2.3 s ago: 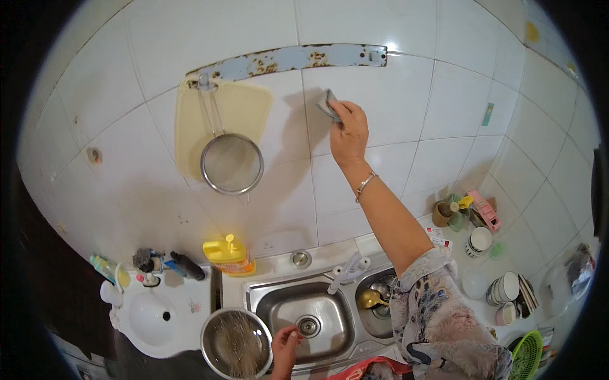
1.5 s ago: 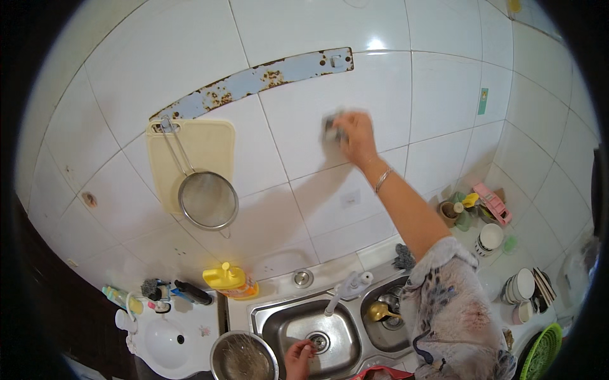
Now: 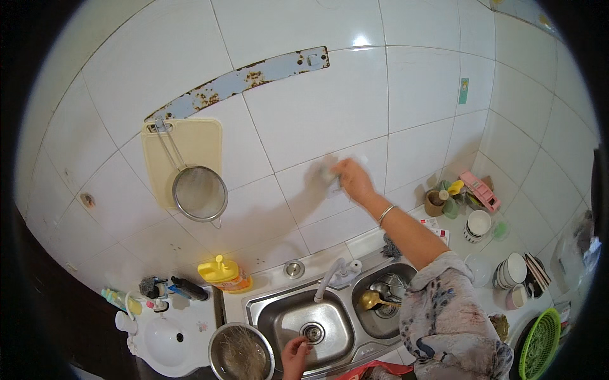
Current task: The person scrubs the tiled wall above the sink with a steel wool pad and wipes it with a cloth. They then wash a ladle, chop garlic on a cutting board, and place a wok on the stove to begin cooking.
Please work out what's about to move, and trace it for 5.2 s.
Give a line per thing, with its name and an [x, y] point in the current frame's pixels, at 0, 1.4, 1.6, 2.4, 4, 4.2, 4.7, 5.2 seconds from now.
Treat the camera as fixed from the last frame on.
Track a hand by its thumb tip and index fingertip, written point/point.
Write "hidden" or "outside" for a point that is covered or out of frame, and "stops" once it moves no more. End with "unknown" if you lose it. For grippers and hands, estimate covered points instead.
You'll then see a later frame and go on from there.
gray scouring cloth: [330, 176] [310, 110] [254, 171] [243, 105] [298, 233] [306, 222] stops
left hand: [305, 343]/[305, 338] [294, 345]/[294, 340] [281, 336]/[279, 329] [224, 264]/[221, 253] [253, 325]/[251, 316] [255, 330]/[253, 323] [264, 332]/[264, 325] [291, 262]/[285, 247]
right hand: [341, 174]/[334, 170] [317, 123]/[305, 112] [267, 175]/[262, 173] [259, 118]/[249, 110] [302, 229]/[297, 231] [306, 205]/[295, 204] [316, 208]/[309, 208] [312, 213]/[305, 204]

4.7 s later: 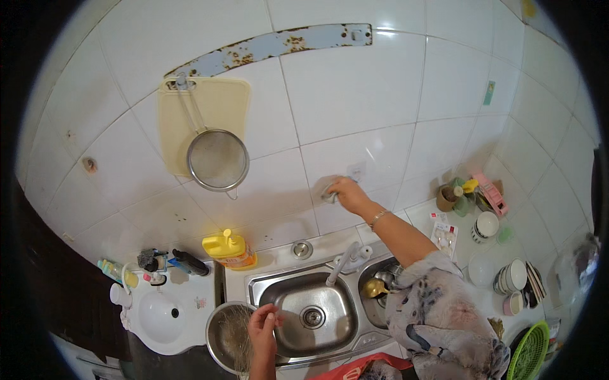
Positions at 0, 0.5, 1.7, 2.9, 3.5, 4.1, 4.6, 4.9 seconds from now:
gray scouring cloth: [329, 195] [335, 196] [290, 121] [300, 136] [284, 111] [380, 57] [407, 47] [416, 124]
left hand: [271, 312]/[271, 305] [311, 239]/[305, 224] [286, 147]/[279, 129] [304, 166]/[294, 141] [295, 142]/[285, 119] [369, 93]/[367, 69] [397, 80]/[399, 57] [406, 140]/[408, 122]
right hand: [336, 187]/[329, 187] [340, 190]/[333, 180] [299, 123]/[294, 111] [318, 150]/[306, 131] [307, 131]/[298, 105] [378, 89]/[387, 60] [406, 76]/[416, 52] [413, 141]/[421, 116]

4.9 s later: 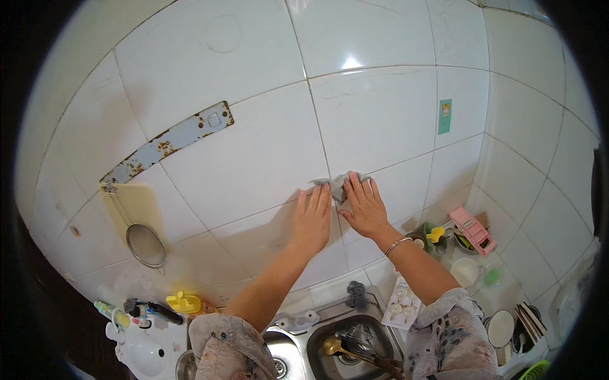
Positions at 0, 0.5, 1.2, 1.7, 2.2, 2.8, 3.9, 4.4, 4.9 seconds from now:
gray scouring cloth: [338, 186] [353, 172] [383, 190] [342, 184] [304, 136] [374, 72] [417, 152] [413, 170] [370, 78]
left hand: [325, 208]/[325, 187] [339, 194]/[342, 172] [369, 212]/[371, 194] [329, 206]/[331, 184] [300, 186]/[293, 153] [355, 113]/[366, 84] [402, 170]/[408, 152] [404, 191]/[407, 173] [361, 122]/[360, 90]
right hand: [339, 205]/[345, 175] [355, 188]/[362, 159] [381, 208]/[390, 183] [342, 204]/[353, 176] [306, 168]/[317, 134] [373, 99]/[384, 75] [411, 163]/[421, 146] [405, 185]/[419, 169] [370, 107]/[384, 83]

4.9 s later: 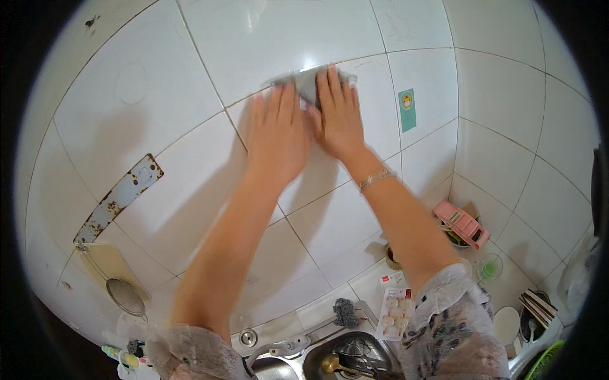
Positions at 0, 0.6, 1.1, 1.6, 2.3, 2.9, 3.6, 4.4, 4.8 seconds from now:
gray scouring cloth: [306, 84] [282, 269] [246, 337] [246, 366] [280, 342] [328, 125] [302, 129] [360, 54] [381, 166]
left hand: [304, 137]/[296, 101] [275, 298]/[253, 271] [241, 354]/[234, 342] [227, 371]/[223, 352] [266, 358]/[254, 337] [227, 377]/[223, 368] [313, 175]/[314, 141] [359, 99]/[363, 74] [368, 200]/[374, 177]
right hand: [313, 118]/[325, 85] [304, 265]/[298, 256] [254, 345]/[250, 332] [253, 359]/[243, 353] [296, 320]/[271, 327] [328, 147]/[330, 127] [322, 147]/[315, 118] [365, 88]/[371, 62] [376, 186]/[384, 164]

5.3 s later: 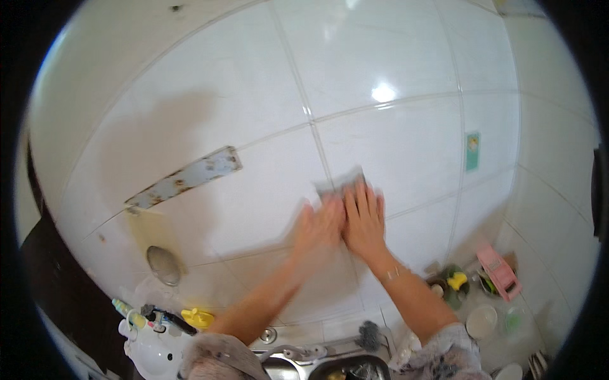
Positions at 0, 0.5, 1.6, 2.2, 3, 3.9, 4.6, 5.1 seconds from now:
gray scouring cloth: [343, 187] [287, 134] [353, 222] [374, 215] [229, 313] outside hidden hidden
left hand: [334, 231]/[338, 206] [296, 189]/[291, 160] [349, 261]/[352, 239] [364, 252]/[368, 229] [238, 319]/[225, 301] outside outside [140, 370]/[142, 368]
right hand: [346, 211]/[349, 187] [302, 170]/[302, 141] [365, 243]/[364, 222] [377, 233]/[379, 216] [230, 307]/[237, 308] outside outside [167, 377]/[163, 368]

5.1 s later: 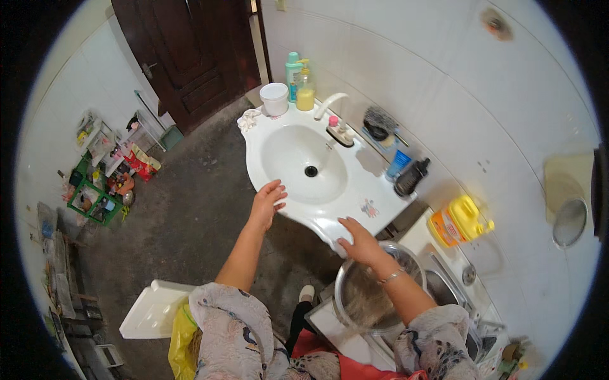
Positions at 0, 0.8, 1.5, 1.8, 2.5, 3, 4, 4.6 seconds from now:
white cloth: [248, 120] [248, 120] [348, 215] [436, 282] [512, 346] [544, 299] [534, 255] [557, 262]
left hand: [280, 189]/[280, 182] [259, 136]/[253, 129] [322, 207]/[323, 191] [436, 304]/[449, 280] [517, 334]/[521, 326] [547, 296]/[549, 292] [522, 271]/[535, 256] [542, 282]/[558, 272]
right hand: [341, 241]/[342, 221] [290, 229]/[296, 208] [381, 224]/[376, 216] [466, 304]/[463, 298] [524, 350]/[532, 337] [550, 311]/[552, 306] [543, 271]/[544, 270] [558, 284]/[560, 282]

